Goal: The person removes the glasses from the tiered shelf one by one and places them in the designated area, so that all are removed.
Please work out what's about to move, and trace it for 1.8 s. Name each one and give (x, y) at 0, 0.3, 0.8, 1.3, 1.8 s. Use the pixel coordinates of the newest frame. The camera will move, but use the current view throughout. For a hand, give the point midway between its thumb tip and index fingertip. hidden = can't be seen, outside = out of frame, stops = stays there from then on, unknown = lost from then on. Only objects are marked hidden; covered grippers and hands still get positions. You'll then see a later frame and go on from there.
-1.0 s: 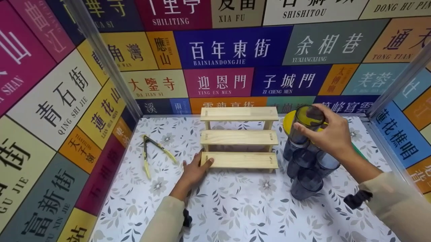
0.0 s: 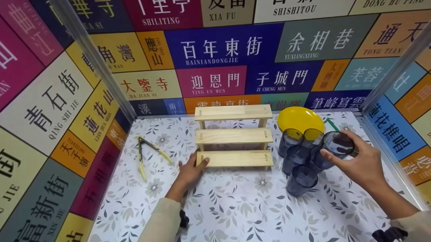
translucent dark blue glass: (333, 149) (339, 156) (339, 165) (332, 175) (330, 179)
right hand: (333, 139) (338, 146) (339, 155) (330, 167) (330, 168)

